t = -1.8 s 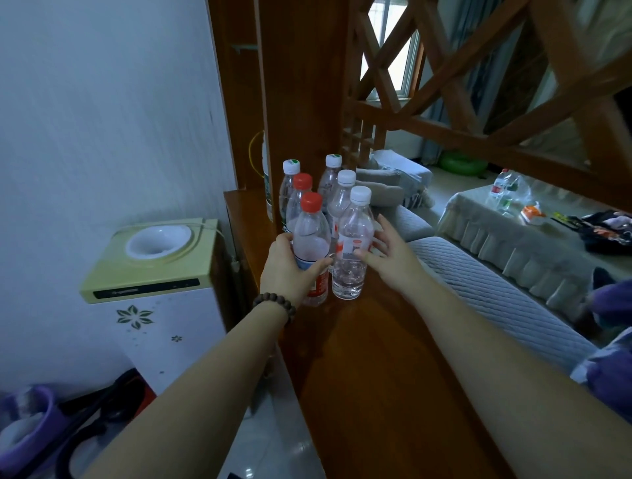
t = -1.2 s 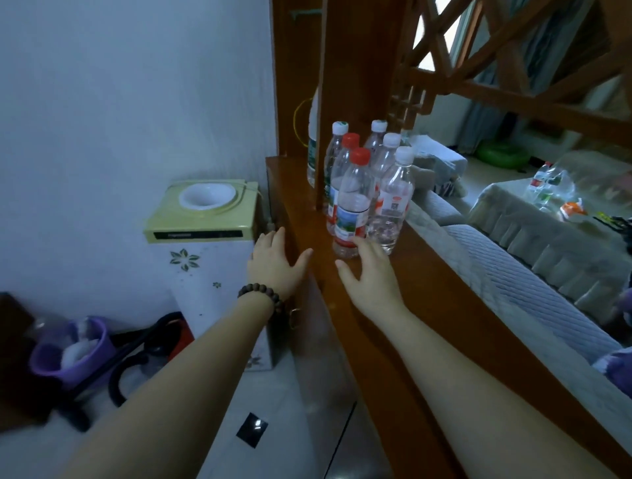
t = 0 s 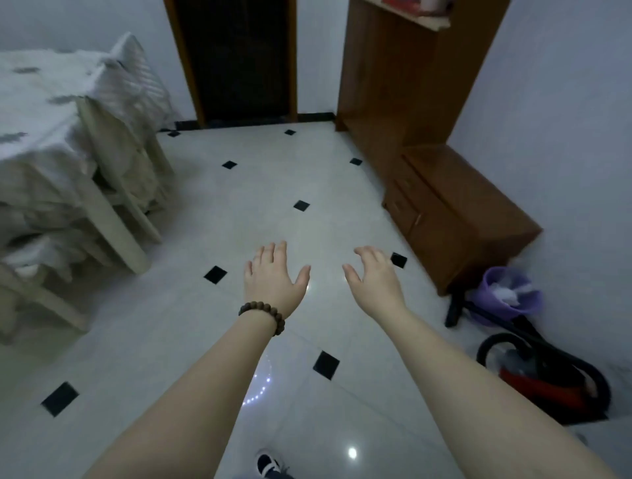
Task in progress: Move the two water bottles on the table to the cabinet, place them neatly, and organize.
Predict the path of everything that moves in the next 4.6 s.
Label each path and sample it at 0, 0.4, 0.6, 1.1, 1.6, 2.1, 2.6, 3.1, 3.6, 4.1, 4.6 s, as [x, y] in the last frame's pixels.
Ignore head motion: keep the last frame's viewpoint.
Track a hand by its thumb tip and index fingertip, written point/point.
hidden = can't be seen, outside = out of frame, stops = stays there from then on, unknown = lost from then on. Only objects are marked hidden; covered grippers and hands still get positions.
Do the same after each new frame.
left hand: [305, 263]/[281, 239] [123, 246]/[96, 236] [64, 248]/[31, 242] outside outside outside outside outside outside outside outside
right hand: [346, 265]/[356, 252] [186, 225]/[194, 213] [135, 222]/[143, 212] [52, 158]/[61, 152] [3, 119]/[10, 116] outside outside outside outside outside outside

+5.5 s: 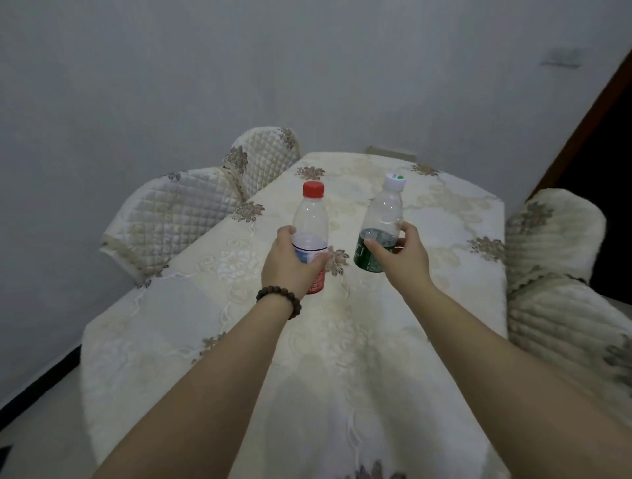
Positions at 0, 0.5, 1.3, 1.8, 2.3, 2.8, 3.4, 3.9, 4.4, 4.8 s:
red-capped bottle with red and blue label: [310, 247] [415, 380] hidden hidden hidden hidden hidden hidden hidden hidden
white-capped bottle with green label: [377, 238] [520, 416] hidden hidden hidden hidden hidden hidden hidden hidden
left hand: [331, 252]/[296, 230] [449, 404]/[399, 345] unknown
right hand: [367, 238]/[392, 222] [502, 413]/[543, 397] unknown

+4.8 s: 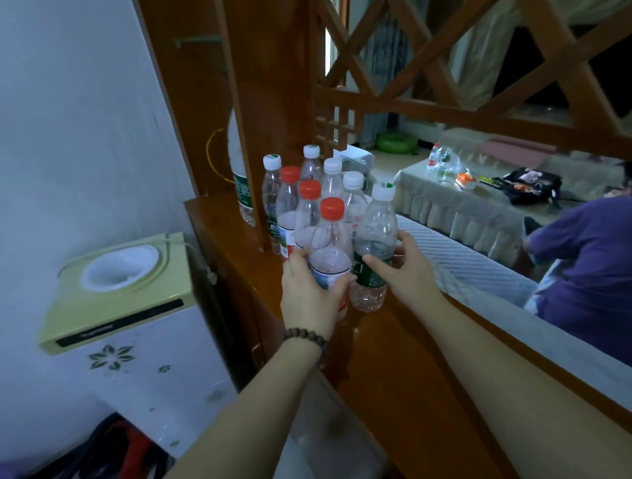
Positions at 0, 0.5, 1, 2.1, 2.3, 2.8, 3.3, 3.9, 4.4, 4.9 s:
red-capped bottle with red and blue label: [307, 227] [307, 227] [307, 227] [307, 227] [307, 227] [307, 227] [307, 227] [307, 227] [308, 240] [307, 239]
red-capped bottle with red and blue label: [288, 215] [288, 215] [288, 215] [288, 215] [288, 215] [288, 215] [290, 223] [305, 218] [305, 225] [305, 225]
clear bottle with white and green cap: [311, 174] [311, 174] [311, 174] [309, 174] [308, 173] [298, 170] stops
left hand: [353, 273]/[309, 248] [366, 275]/[311, 248] [317, 215]/[290, 193] [310, 152]/[325, 145] [309, 152]/[323, 143] [290, 134]/[305, 122] [275, 168]/[289, 157] [281, 165]/[294, 151] [309, 190]/[334, 167] [309, 195]/[330, 179]
right hand: [364, 254]/[384, 229] [366, 256]/[380, 228] [375, 232]/[400, 197] [323, 173]/[326, 161] [324, 164]/[327, 152] [314, 155]/[319, 137] [285, 180]/[284, 171] [297, 176]/[301, 161] [339, 189]/[337, 174] [356, 178]/[351, 168]

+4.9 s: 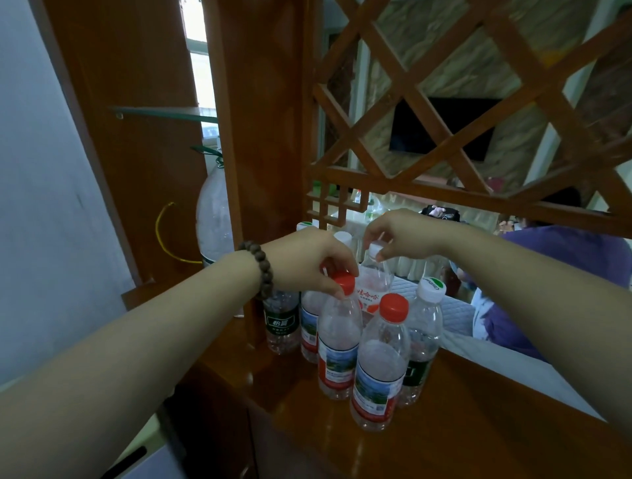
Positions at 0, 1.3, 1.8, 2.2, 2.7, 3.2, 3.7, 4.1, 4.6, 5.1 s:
red-capped bottle with red and blue label: [380, 366] [380, 366] [389, 368] [398, 334] [399, 342] [396, 343] [392, 348] stops
white-capped bottle with green label: [421, 344] [422, 305] [427, 300] [436, 319] [434, 326] [434, 326] [434, 326] [434, 326] [425, 304] [422, 305]
red-capped bottle with red and blue label: [339, 340] [361, 321] [360, 330] [360, 330] [360, 330] [356, 327] stops
left hand: [348, 294]/[361, 270] [369, 279]/[384, 243] [401, 327]/[417, 299] [406, 292]/[411, 266] [382, 270]/[389, 243] [369, 286]/[377, 264] [366, 288]/[379, 265] [384, 241]/[388, 225] [380, 255]/[388, 238] [376, 260]/[387, 240]
right hand: [374, 259]/[363, 247] [417, 263]/[416, 243] [407, 271]/[405, 250] [408, 273]/[400, 253] [408, 274]/[402, 246] [392, 301]/[384, 272] [388, 307]/[379, 274] [412, 261]/[414, 238] [399, 271]/[401, 253] [398, 275]/[397, 256]

